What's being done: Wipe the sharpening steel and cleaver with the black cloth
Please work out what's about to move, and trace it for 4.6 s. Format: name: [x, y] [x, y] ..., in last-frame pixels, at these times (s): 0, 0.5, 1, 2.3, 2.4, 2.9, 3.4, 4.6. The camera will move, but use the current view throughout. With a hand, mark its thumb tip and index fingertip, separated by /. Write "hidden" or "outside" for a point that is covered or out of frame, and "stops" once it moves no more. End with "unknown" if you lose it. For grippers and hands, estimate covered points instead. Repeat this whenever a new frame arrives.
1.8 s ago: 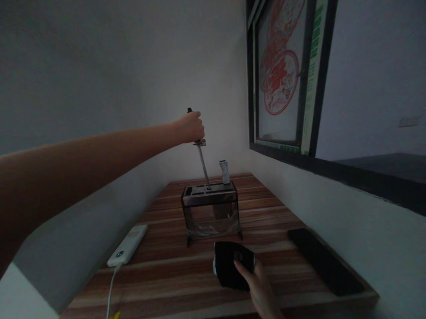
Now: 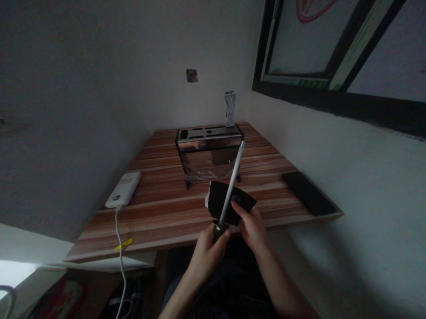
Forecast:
sharpening steel with black handle: [227, 199] [220, 195] [227, 201] [235, 201] [233, 201] [236, 200] [228, 198] [237, 197]
black cloth with white edge: [230, 203] [226, 205] [227, 214] [228, 212] [227, 212] [228, 213] [221, 214] [230, 213]
left hand: [231, 229]/[226, 237] [225, 224]/[219, 234] [228, 232]/[223, 239] [232, 240]/[229, 244] [230, 238]/[229, 244] [231, 241]/[231, 242] [228, 237]/[227, 240] [227, 242]/[226, 235]
right hand: [232, 202]/[231, 196] [256, 196]/[227, 198] [233, 214]/[222, 202] [230, 221]/[220, 213] [226, 220]/[218, 211] [220, 220]/[223, 203] [218, 220]/[214, 205] [225, 213]/[223, 204]

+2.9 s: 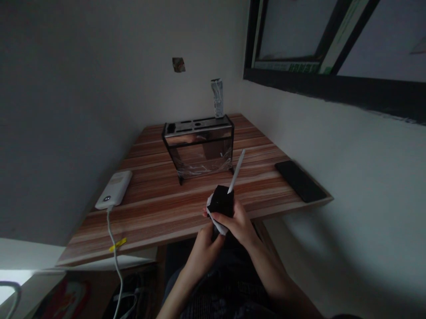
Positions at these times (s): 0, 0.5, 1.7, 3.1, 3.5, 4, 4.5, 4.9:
sharpening steel with black handle: [229, 192] [222, 191] [230, 190] [224, 211] [224, 207] [224, 211] [220, 204] [222, 182]
black cloth with white edge: [220, 206] [213, 207] [222, 205] [229, 191] [238, 175] [245, 170] [226, 184] [212, 199]
left hand: [226, 233]/[226, 233] [222, 229]/[221, 232] [221, 234]/[221, 227] [223, 235]/[223, 235] [219, 240]/[217, 234] [218, 240]/[218, 245] [217, 231]/[219, 233] [215, 222]/[216, 226]
right hand: [213, 214]/[215, 197] [210, 214]/[207, 199] [217, 206]/[215, 198] [223, 191]/[220, 186] [236, 171]/[229, 171] [247, 161]/[239, 162] [222, 180]/[217, 181] [203, 205]/[202, 195]

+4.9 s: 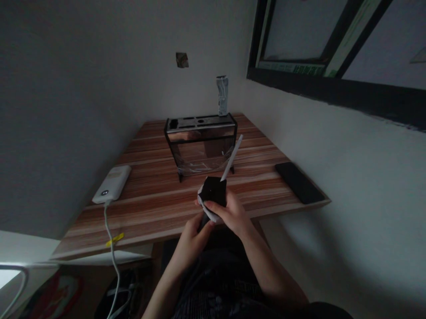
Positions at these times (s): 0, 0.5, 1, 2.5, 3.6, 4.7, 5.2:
sharpening steel with black handle: [222, 181] [222, 181] [224, 181] [226, 211] [220, 180] [230, 178] [221, 207]
black cloth with white edge: [212, 197] [213, 199] [216, 199] [253, 170] [212, 196] [221, 195] [239, 181]
left hand: [214, 220]/[215, 224] [217, 221]/[217, 224] [216, 224]/[218, 222] [215, 241]/[216, 236] [214, 215]/[214, 217] [216, 220]/[217, 221] [212, 235]/[213, 228]
right hand: [204, 202]/[202, 193] [204, 203]/[205, 194] [209, 200]/[208, 193] [255, 162]/[245, 165] [207, 192]/[199, 195] [215, 192]/[210, 194] [238, 175]/[230, 179]

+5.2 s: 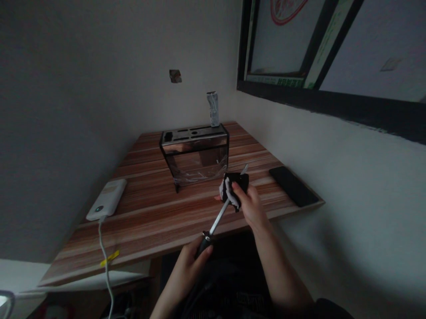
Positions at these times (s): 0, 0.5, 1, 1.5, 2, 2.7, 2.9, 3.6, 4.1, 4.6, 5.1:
sharpening steel with black handle: [219, 216] [224, 219] [221, 209] [215, 190] [217, 191] [213, 212] [217, 210] [217, 220] [221, 185] [216, 190] [219, 189]
black cloth with white edge: [234, 189] [250, 178] [230, 188] [208, 206] [210, 208] [222, 198] [228, 192] [247, 180] [214, 200] [209, 207] [212, 206]
left hand: [211, 246]/[212, 238] [214, 250]/[215, 247] [215, 238]/[216, 243] [211, 225]/[213, 226] [212, 228]/[214, 228] [208, 232]/[210, 233] [207, 238]/[208, 240] [206, 249]/[206, 250] [210, 227]/[211, 230] [210, 226]/[212, 221] [211, 228]/[212, 229]
right hand: [233, 183]/[225, 187] [251, 169]/[244, 170] [231, 179]/[223, 184] [201, 208]/[194, 209] [202, 211]/[198, 206] [215, 196]/[213, 196] [223, 189]/[219, 190] [249, 174]/[239, 177] [209, 196]/[202, 201] [200, 211]/[197, 207] [205, 206]/[202, 203]

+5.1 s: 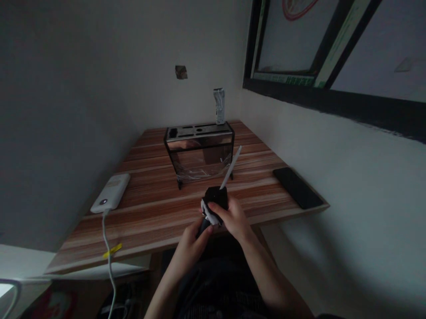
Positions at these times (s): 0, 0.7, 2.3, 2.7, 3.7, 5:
sharpening steel with black handle: [222, 188] [221, 214] [220, 191] [221, 197] [224, 216] [222, 189]
black cloth with white edge: [215, 204] [242, 184] [213, 208] [215, 205] [252, 177] [215, 205]
left hand: [213, 226]/[214, 227] [211, 241]/[212, 244] [213, 227]/[215, 226] unknown
right hand: [208, 204]/[205, 201] [241, 177]/[234, 179] [202, 212]/[201, 206] [209, 203]/[205, 203] [252, 168]/[244, 170] [205, 207]/[204, 202]

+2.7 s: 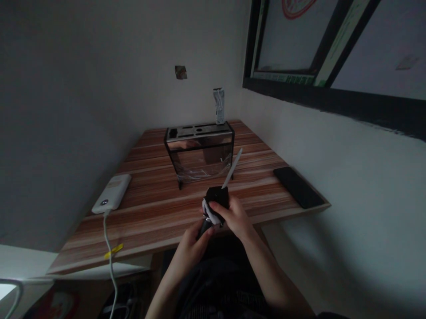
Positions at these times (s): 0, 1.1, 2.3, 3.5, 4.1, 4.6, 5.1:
sharpening steel with black handle: [221, 197] [224, 216] [222, 189] [224, 219] [222, 208] [220, 188] [224, 188]
black cloth with white edge: [216, 205] [253, 176] [215, 205] [253, 180] [236, 185] [215, 202] [218, 204]
right hand: [209, 203]/[205, 202] [253, 167]/[245, 170] [206, 206]/[205, 202] [253, 172]/[245, 175] [234, 180]/[228, 182] [207, 208]/[203, 201] [208, 207]/[205, 202]

